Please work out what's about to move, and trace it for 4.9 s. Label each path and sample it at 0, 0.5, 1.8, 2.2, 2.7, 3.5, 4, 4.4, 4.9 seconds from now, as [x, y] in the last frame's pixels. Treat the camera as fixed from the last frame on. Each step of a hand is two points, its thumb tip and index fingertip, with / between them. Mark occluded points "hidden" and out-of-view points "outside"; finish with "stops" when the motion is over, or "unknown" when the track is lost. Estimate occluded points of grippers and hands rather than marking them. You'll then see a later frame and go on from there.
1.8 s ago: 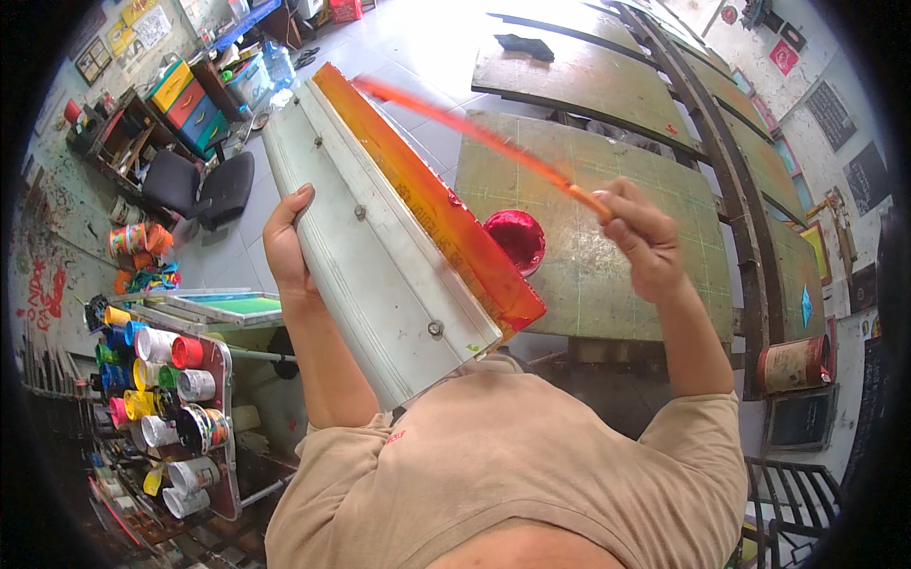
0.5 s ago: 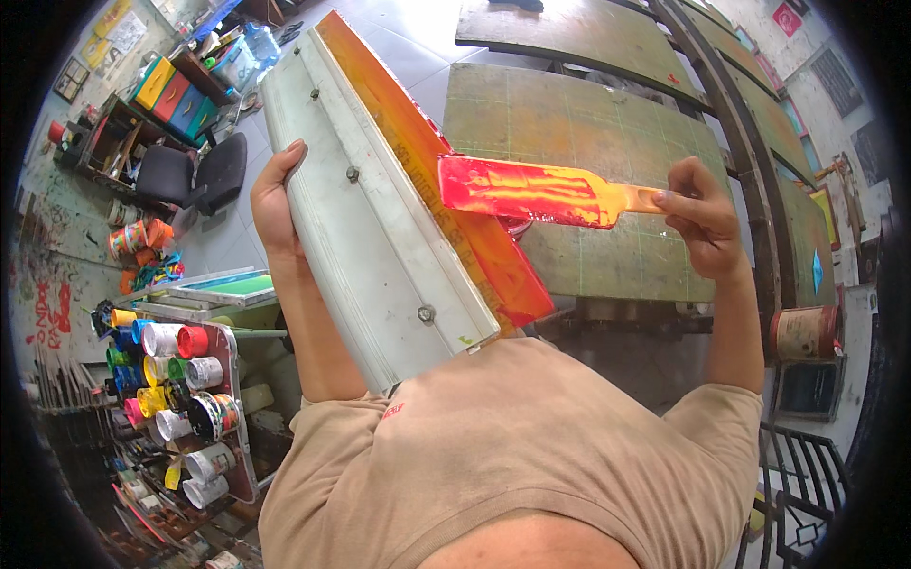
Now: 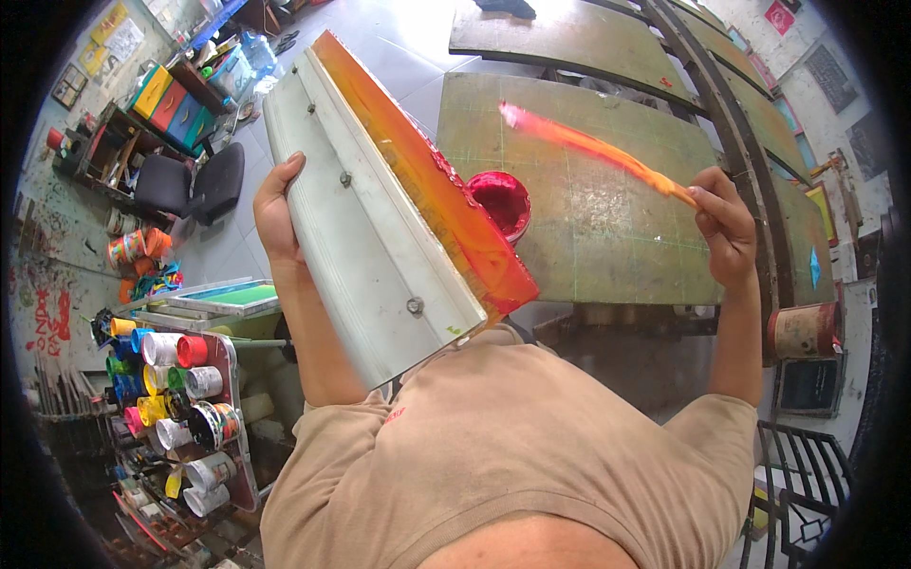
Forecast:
aluminium squeegee with orange blade: [384, 206] [383, 211] [391, 199] [395, 190] [397, 203] [402, 209] [391, 209] [363, 193] [281, 187]
orange ink spatula: [598, 149] [527, 197] [546, 78] [511, 90] [479, 173] [520, 234] [567, 229] [612, 160] [582, 174]
left hand: [294, 158]/[328, 135] [292, 164]/[326, 139] [303, 155]/[334, 130] [303, 158]/[331, 136] [303, 158]/[332, 141] [314, 155]/[340, 140] [301, 159]/[332, 140] [271, 175]/[287, 157] [202, 214]/[211, 199]
right hand: [695, 217]/[686, 191] [652, 219]/[628, 212] [593, 209]/[591, 191] [583, 190]/[539, 187] [588, 215]/[553, 216] [614, 239]/[595, 221] [648, 240]/[632, 221] [703, 224]/[700, 203] [685, 255]/[693, 228]

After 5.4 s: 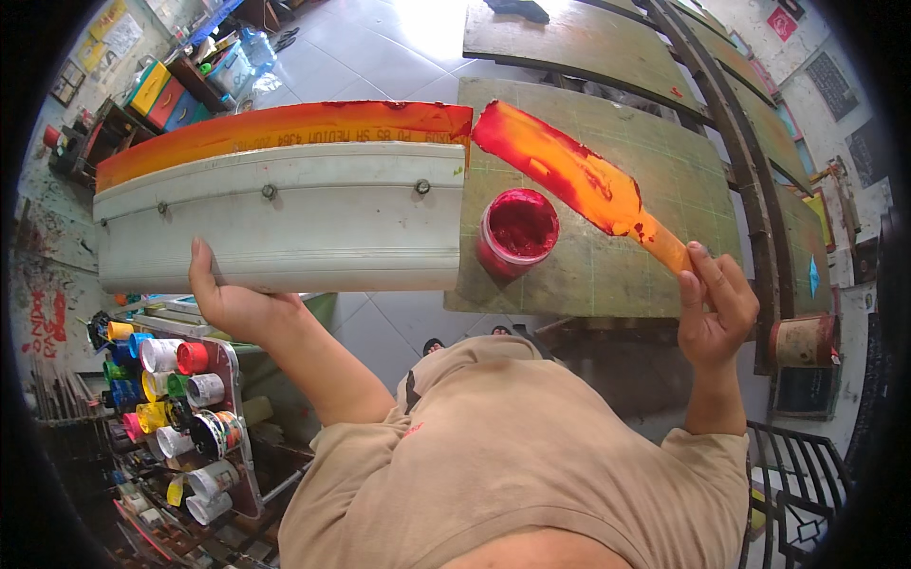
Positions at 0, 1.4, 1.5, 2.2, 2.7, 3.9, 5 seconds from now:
aluminium squeegee with orange blade: [279, 196] [280, 213] [282, 213] [230, 190] [211, 187] [273, 291] [303, 321]
orange ink spatula: [587, 185] [553, 190] [551, 189] [458, 132] [294, 52] [605, 205] [618, 236]
left hand: [194, 240]/[198, 220] [210, 268]/[217, 230] [210, 265]/[217, 227] [267, 262]/[235, 235] [290, 258]/[260, 234] [202, 347]/[195, 325] [237, 374]/[223, 354]
right hand: [684, 270]/[693, 243] [673, 271]/[683, 238] [672, 267]/[682, 234] [649, 243]/[668, 191] [604, 164]/[625, 59] [673, 251]/[666, 239] [704, 216]/[694, 213]

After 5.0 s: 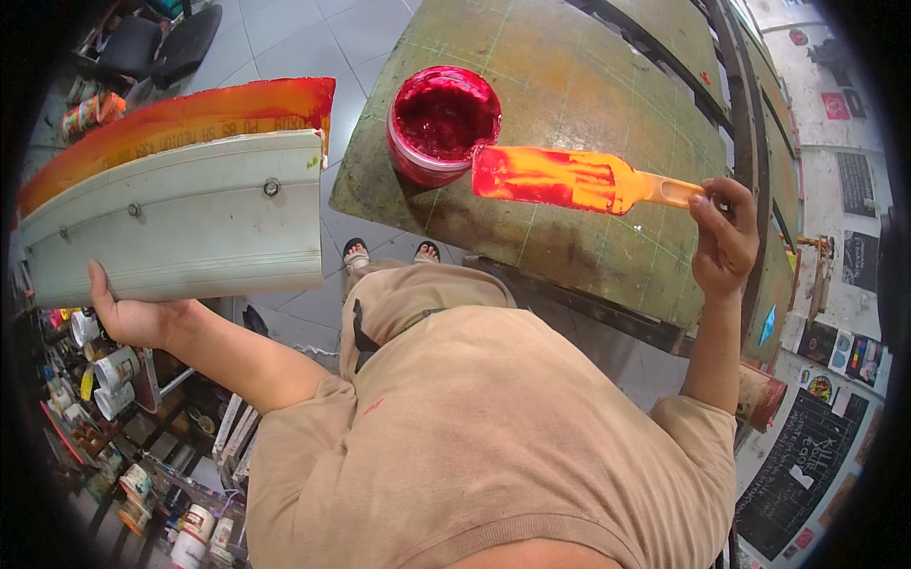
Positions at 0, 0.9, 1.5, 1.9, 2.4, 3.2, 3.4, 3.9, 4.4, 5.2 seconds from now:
aluminium squeegee with orange blade: [174, 199] [189, 198] [195, 175] [190, 177] [180, 161] outside outside [94, 169] [121, 281] [70, 269]
orange ink spatula: [584, 182] [582, 157] [602, 181] [576, 165] [571, 129] [698, 51] [707, 56] outside [170, 38] [146, 120]
left hand: [92, 262]/[91, 237] [106, 260]/[104, 231] [107, 238]/[109, 212] [104, 239]/[108, 213] [112, 224]/[121, 192] unknown
right hand: [702, 206]/[693, 196] [686, 240]/[686, 223] [710, 270]/[715, 251] [676, 261]/[676, 243] [645, 233]/[634, 219] [647, 186]/[614, 178] [609, 210]/[563, 195] [375, 179]/[371, 203] [146, 112]/[171, 99] [109, 203]/[122, 176]

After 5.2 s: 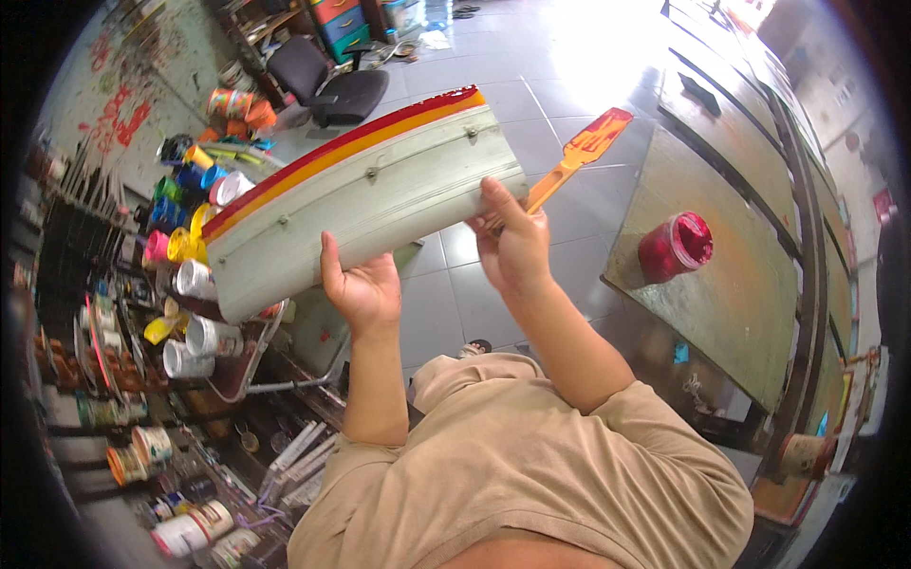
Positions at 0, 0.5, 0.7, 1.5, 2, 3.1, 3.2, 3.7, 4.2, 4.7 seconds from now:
aluminium squeegee with orange blade: [356, 199] [394, 122] [458, 116] [621, 189] [590, 193] [581, 203] [577, 204] [564, 200] [614, 203] [649, 182]
orange ink spatula: [576, 156] [701, 194] [699, 204] [741, 280] [741, 282] [730, 312] [731, 312] [733, 326] [740, 319] [746, 294]
left hand: [326, 237]/[329, 204] [320, 106]/[334, 101] [386, 74]/[397, 72] [591, 139]/[584, 132] [568, 183]/[525, 150] [536, 166]/[525, 143] [524, 166]/[518, 146] [496, 131]/[507, 121] [563, 103]/[573, 99] [612, 124]/[613, 114]
right hand: [489, 181]/[494, 171] [661, 244]/[633, 255] [701, 276]/[660, 290] [773, 343]/[770, 329] [777, 341]/[784, 325] [783, 339]/[782, 324] [784, 338]/[782, 323] [791, 336]/[789, 318] [797, 322]/[797, 302] [799, 298]/[799, 284]

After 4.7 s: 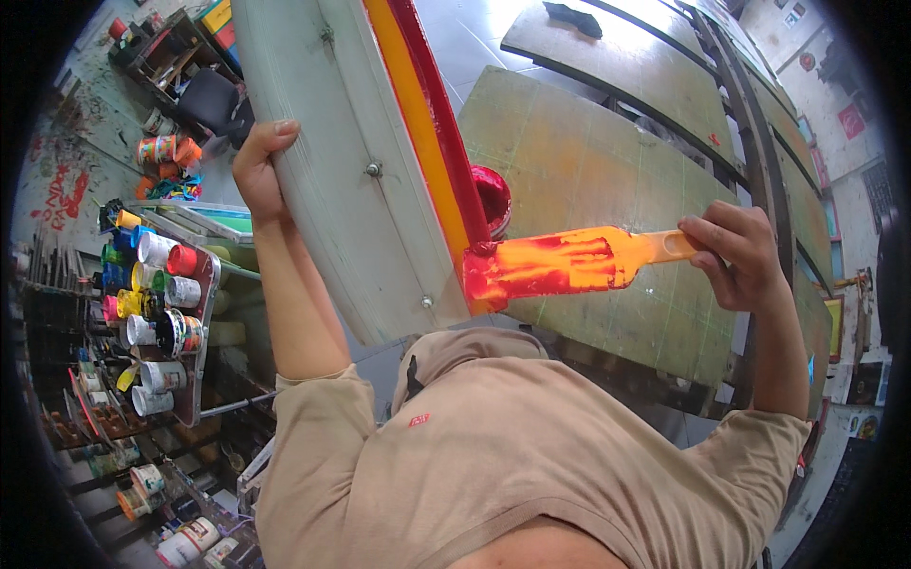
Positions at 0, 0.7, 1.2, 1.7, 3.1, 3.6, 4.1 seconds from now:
aluminium squeegee with orange blade: [373, 156] [330, 114] [288, 88] [269, 79] [241, 54] [234, 57] [241, 62]
orange ink spatula: [581, 262] [543, 176] [491, 113] [444, 56] outside outside outside
left hand: [276, 127]/[293, 109] [255, 124]/[282, 77] [224, 118]/[250, 70] [207, 126]/[217, 77] [204, 160]/[207, 94] [203, 161]/[202, 92] [212, 167]/[205, 98]
right hand: [691, 255]/[691, 231] [666, 167]/[661, 143] [631, 93]/[629, 74] [591, 18]/outside outside unknown

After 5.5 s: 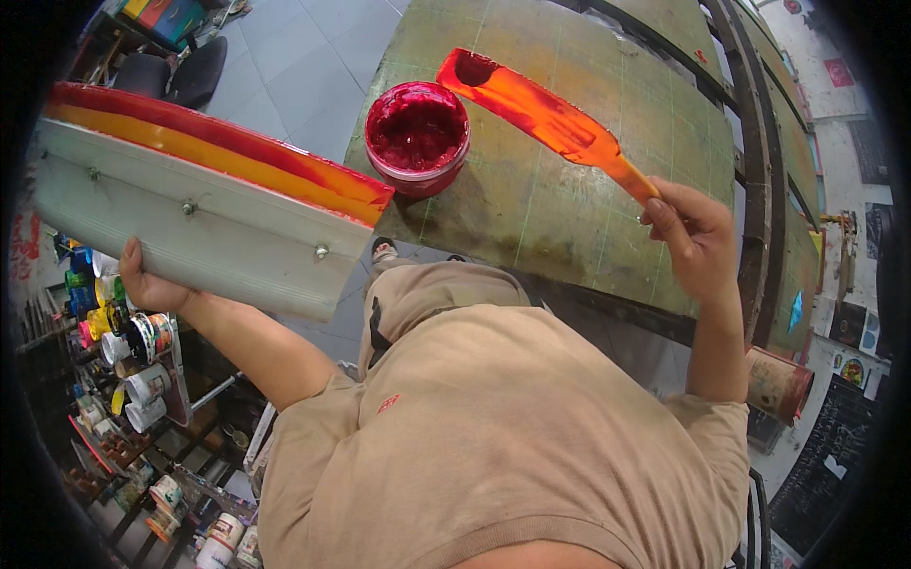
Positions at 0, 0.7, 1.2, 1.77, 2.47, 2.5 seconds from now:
aluminium squeegee with orange blade: [199, 196] [209, 161] [231, 140] [238, 141] [225, 145] [224, 145]
orange ink spatula: [555, 124] [529, 183] [540, 218] [553, 245] [531, 182] [528, 183]
left hand: [127, 250]/[130, 223] [126, 182]/[134, 159] [141, 145]/[149, 126] [145, 146]/[154, 127] stops
right hand: [649, 208]/[643, 182] [601, 284]/[604, 255] [608, 340]/[605, 301] [625, 377]/[622, 334] [557, 310]/[576, 278] [551, 312]/[569, 280]

